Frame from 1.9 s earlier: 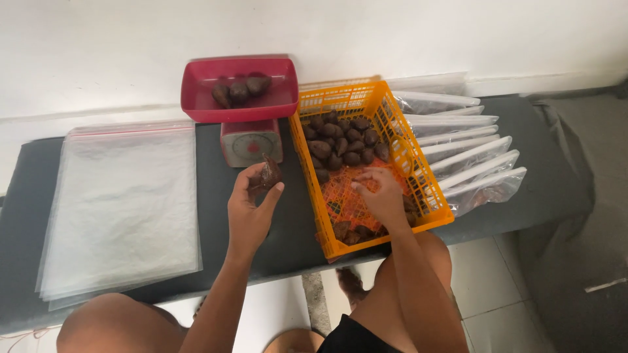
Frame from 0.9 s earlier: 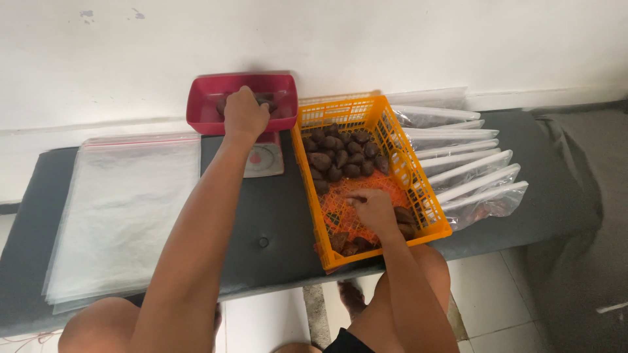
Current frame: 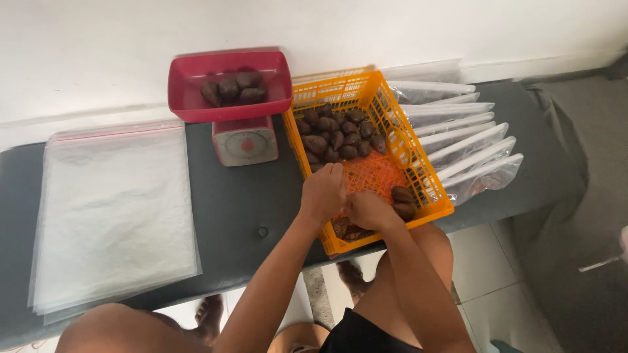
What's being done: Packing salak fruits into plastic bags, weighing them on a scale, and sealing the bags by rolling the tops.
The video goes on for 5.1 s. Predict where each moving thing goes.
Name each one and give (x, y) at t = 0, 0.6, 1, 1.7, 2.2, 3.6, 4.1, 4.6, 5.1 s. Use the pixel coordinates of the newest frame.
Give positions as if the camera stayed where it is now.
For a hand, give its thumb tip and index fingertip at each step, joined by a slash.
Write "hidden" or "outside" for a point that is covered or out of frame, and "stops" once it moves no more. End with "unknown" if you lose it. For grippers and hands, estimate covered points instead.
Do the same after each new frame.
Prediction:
brown salak fruit: hidden hidden hidden (350, 187) (358, 166) (208, 97) (203, 104) stops
left hand: (340, 177)/(339, 180) (339, 179)/(338, 182) (338, 178)/(338, 182) (332, 178)/(337, 172) (367, 186)/(346, 163) (197, 106)/(203, 85) (164, 129)/(184, 107) (159, 230)/(155, 219) (194, 233)/(183, 233)
right hand: (351, 208)/(354, 216) (357, 195)/(352, 191) (346, 213)/(343, 197) (349, 185)/(351, 184) (371, 173)/(361, 168) (345, 188)/(344, 184) (348, 180)/(345, 187) (348, 177)/(354, 187) (340, 190)/(344, 183)

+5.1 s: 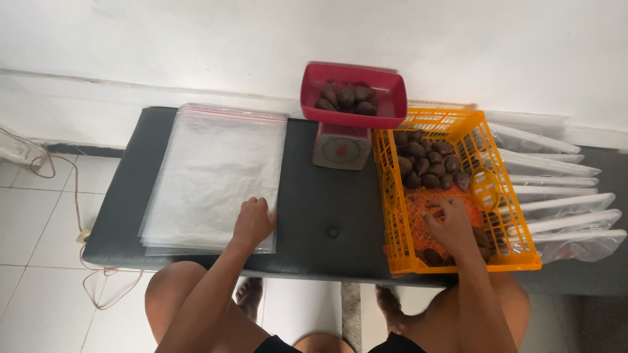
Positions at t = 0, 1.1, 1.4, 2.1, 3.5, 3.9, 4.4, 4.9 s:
clear plastic bag: (218, 178) (201, 188) (216, 203) (231, 188) (236, 197) (233, 196) (245, 192) (249, 185)
left hand: (274, 214)/(264, 212) (150, 181)/(155, 178) (102, 176)/(136, 185) (273, 236)/(272, 221) (186, 237)/(180, 236) (175, 237)/(171, 226) (198, 226)/(195, 222) (208, 221)/(215, 222)
right hand: (424, 212)/(428, 206) (367, 201)/(371, 172) (278, 206)/(274, 188) (281, 227)/(282, 233) (292, 216)/(292, 210) (299, 213)/(299, 207) (298, 210)/(301, 201) (308, 196)/(306, 188)

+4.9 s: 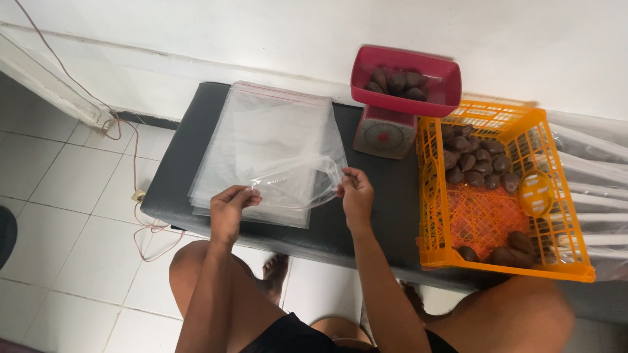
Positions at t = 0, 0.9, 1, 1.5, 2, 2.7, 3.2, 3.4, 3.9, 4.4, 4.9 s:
left hand: (250, 189)/(257, 190) (224, 188)/(219, 176) (219, 185)/(212, 178) (234, 186)/(233, 179) (228, 186)/(221, 187) (222, 187)/(221, 178) (233, 182)/(236, 177) (238, 185)/(239, 179) (231, 195)/(234, 189) (232, 186)/(231, 174) (233, 182)/(220, 175)
right hand: (346, 178)/(344, 170) (348, 181)/(348, 168) (352, 176)/(352, 167) (350, 172)/(352, 161) (357, 174)/(363, 168) (352, 174)/(349, 168) (348, 173)/(346, 162) (347, 172)/(351, 156) (359, 179)/(361, 165) (360, 172)/(362, 159) (348, 174)/(351, 163)

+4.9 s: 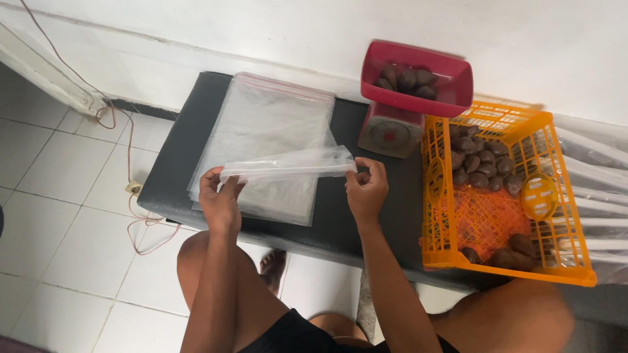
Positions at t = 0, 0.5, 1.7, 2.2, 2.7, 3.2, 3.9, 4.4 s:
left hand: (235, 178)/(221, 170) (242, 181)/(225, 172) (235, 186)/(230, 177) (247, 187)/(254, 185) (240, 183)/(239, 176) (219, 177)/(217, 165) (246, 176)/(247, 169) (243, 194)/(246, 184)
right hand: (353, 172)/(357, 161) (352, 163)/(355, 157) (353, 167)/(352, 159) (354, 168)/(348, 163) (353, 180)/(349, 170) (364, 166)/(360, 159) (356, 162)/(356, 154) (362, 175)/(359, 168)

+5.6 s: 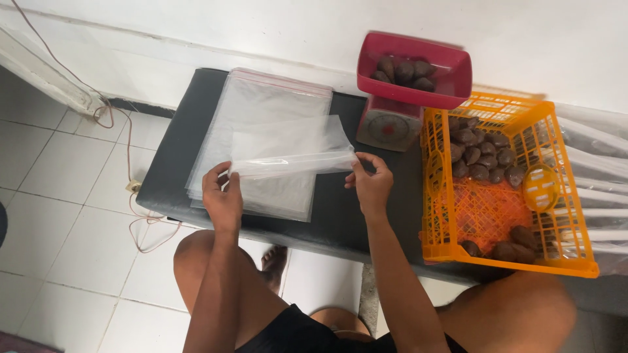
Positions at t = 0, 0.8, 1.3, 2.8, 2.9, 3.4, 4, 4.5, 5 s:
clear plastic bag: (292, 152) (305, 172) (296, 162) (303, 159) (301, 158) (298, 156) (302, 154) (301, 156) (304, 167)
left hand: (233, 177)/(228, 167) (239, 185)/(244, 195) (231, 179)/(228, 166) (248, 180)/(245, 174) (238, 175)/(238, 169) (234, 175)/(227, 169) (237, 173)/(231, 168) (237, 175)/(237, 169) (241, 184)/(249, 189)
right hand: (357, 165)/(356, 158) (367, 168)/(365, 173) (363, 170)/(358, 160) (357, 174)/(358, 163) (353, 175)/(356, 159) (352, 166)/(354, 161) (366, 159)/(371, 151) (364, 162)/(364, 151) (358, 166)/(354, 164)

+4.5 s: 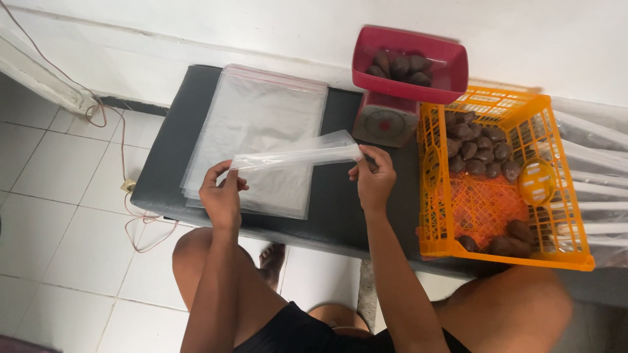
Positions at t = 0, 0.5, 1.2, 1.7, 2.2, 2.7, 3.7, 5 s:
clear plastic bag: (297, 153) (301, 164) (291, 160) (285, 157) (291, 153) (292, 155) (301, 159) (316, 189)
left hand: (233, 174)/(233, 167) (237, 182)/(245, 188) (226, 171)/(224, 159) (222, 168)/(210, 159) (233, 168)/(240, 166) (228, 167)/(229, 159) (242, 172)/(239, 164) (260, 183)/(263, 167)
right hand: (361, 158)/(360, 147) (355, 162)/(351, 161) (354, 162)/(351, 151) (354, 167)/(349, 156) (352, 165)/(355, 155) (359, 160)/(361, 147) (363, 166)/(360, 158) (358, 203)/(366, 201)

